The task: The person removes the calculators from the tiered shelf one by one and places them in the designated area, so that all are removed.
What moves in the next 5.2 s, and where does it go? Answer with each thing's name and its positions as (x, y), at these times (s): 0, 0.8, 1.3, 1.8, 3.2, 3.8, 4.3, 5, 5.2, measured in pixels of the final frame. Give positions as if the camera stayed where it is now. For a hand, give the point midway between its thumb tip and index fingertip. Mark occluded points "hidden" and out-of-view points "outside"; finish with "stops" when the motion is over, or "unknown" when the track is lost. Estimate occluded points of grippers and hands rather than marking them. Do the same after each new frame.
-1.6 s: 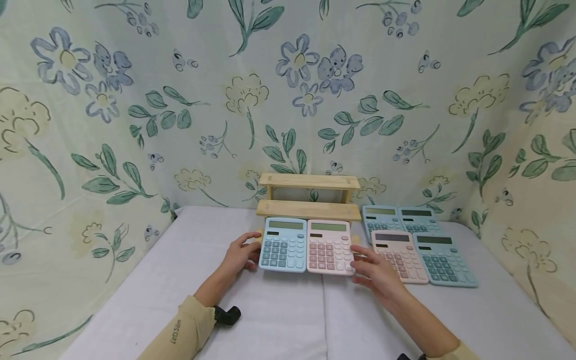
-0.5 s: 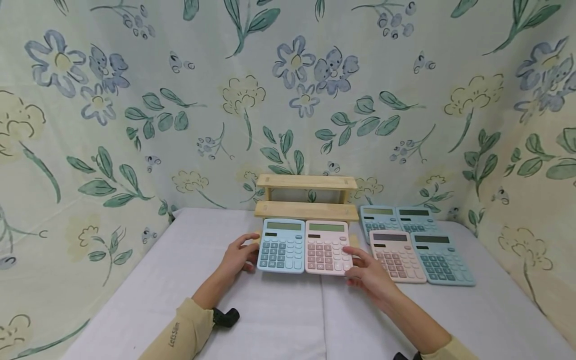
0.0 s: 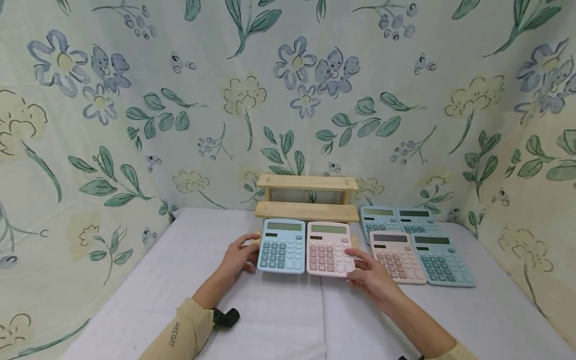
pink calculator: (330, 249) (342, 255) (357, 259) (372, 263) (422, 278) (442, 287) (456, 293) (468, 300) (469, 302)
right hand: (353, 263) (365, 269) (382, 274) (399, 279) (452, 294) (472, 303) (486, 307) (499, 318) (500, 320)

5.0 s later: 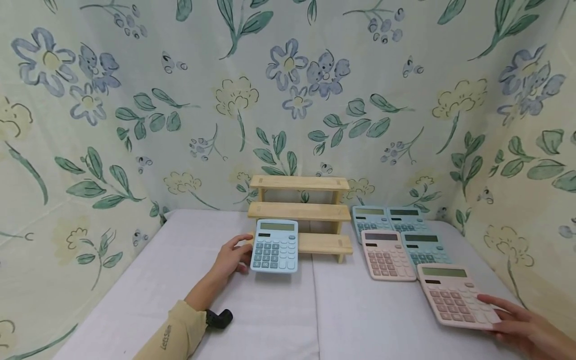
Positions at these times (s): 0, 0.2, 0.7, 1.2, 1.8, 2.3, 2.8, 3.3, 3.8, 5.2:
right hand: (485, 312) (486, 313) (487, 315) (488, 316) (490, 319) (490, 318) (491, 318) (497, 312) (474, 291) (379, 268)

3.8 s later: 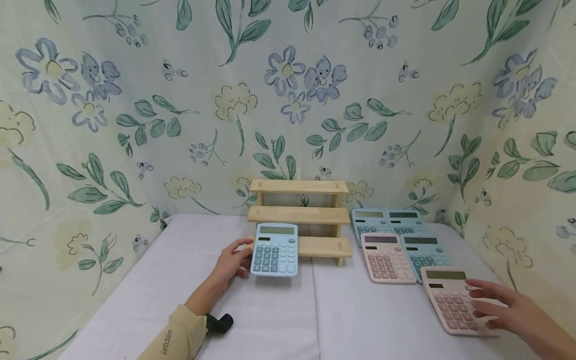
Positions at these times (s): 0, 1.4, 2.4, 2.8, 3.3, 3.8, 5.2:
right hand: (473, 292) (379, 270) (337, 257) (327, 253) (317, 252) (307, 252) (294, 261)

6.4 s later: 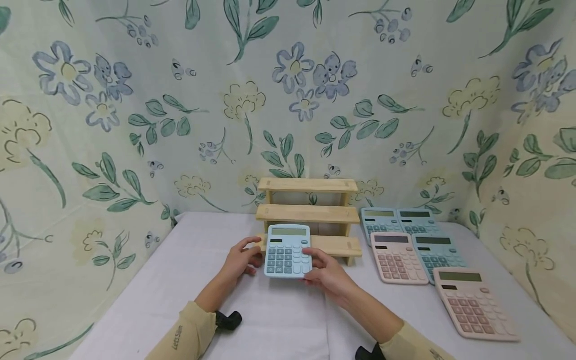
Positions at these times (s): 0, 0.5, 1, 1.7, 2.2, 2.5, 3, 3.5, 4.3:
light blue calculator: (289, 251) (301, 255) (317, 260) (341, 272) (364, 281) (378, 286) (395, 294) (409, 302) (420, 300)
right hand: (308, 264) (321, 268) (338, 274) (366, 288) (391, 298) (406, 303) (425, 312) (437, 319) (447, 317)

